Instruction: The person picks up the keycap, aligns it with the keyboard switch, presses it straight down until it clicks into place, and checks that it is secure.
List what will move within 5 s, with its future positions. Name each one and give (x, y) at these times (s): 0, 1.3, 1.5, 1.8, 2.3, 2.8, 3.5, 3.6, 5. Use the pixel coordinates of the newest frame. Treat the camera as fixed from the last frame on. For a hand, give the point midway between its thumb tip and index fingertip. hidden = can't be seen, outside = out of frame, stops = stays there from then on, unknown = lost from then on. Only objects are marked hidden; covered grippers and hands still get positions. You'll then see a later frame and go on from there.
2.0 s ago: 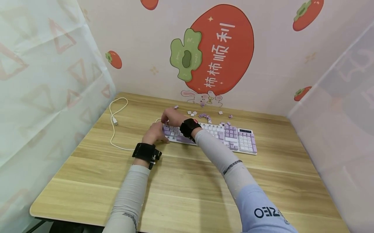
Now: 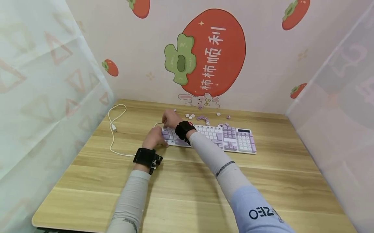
purple keycap: (202, 117) hidden hidden hidden (198, 114) (194, 114) (174, 128) (172, 130) hidden
right hand: (160, 124) (185, 113) (195, 115) (199, 121) (194, 113) (188, 112) (169, 128) (167, 131) (160, 139)

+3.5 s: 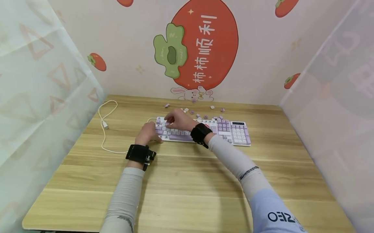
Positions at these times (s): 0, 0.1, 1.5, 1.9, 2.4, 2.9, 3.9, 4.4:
purple keycap: (167, 124) (164, 125) hidden hidden (154, 131) hidden hidden hidden
right hand: (162, 124) (160, 126) (153, 135) (155, 136) (150, 134) (150, 136) (160, 140) (159, 114)

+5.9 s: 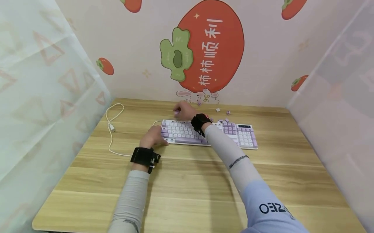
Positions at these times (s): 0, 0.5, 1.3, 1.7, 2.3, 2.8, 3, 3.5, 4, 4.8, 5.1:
purple keycap: (176, 113) (175, 113) (164, 125) (164, 125) (163, 125) (163, 126) hidden hidden hidden (163, 125) (163, 125)
right hand: (171, 115) (168, 116) (159, 127) (162, 128) (160, 127) (159, 126) (159, 127) (158, 126) (162, 126) (184, 115) (192, 115)

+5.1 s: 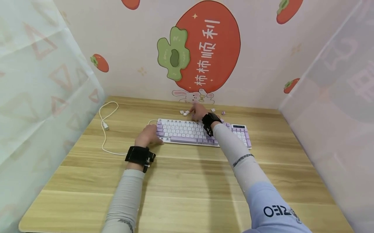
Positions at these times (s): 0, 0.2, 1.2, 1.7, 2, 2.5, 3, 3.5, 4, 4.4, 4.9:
right hand: (188, 115) (189, 118) (183, 116) (186, 117) (186, 120) (185, 120) (185, 120) (185, 121) (187, 119) (189, 122) (196, 123)

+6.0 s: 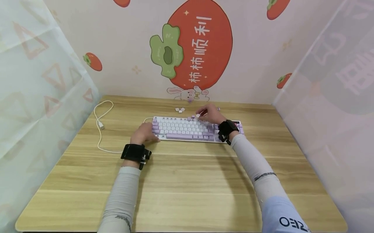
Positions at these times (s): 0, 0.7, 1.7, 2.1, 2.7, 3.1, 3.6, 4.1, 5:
white keycap: (198, 116) (188, 115) (175, 118) stops
purple keycap: (218, 109) (218, 109) (218, 109) (218, 109) (218, 109) (218, 109) hidden hidden (207, 104)
right hand: (195, 116) (184, 115) (172, 119) (171, 118) (170, 119) (171, 118) (187, 109) (214, 111) (203, 105)

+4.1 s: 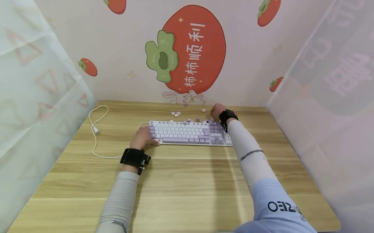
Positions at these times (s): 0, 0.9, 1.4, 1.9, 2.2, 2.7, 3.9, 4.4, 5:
purple keycap: hidden (203, 108) (199, 107) (197, 108) (196, 109) (190, 112) (188, 122) stops
right hand: (210, 114) (199, 109) (194, 109) (191, 109) (190, 110) (186, 112) (185, 124) (186, 125) (193, 119)

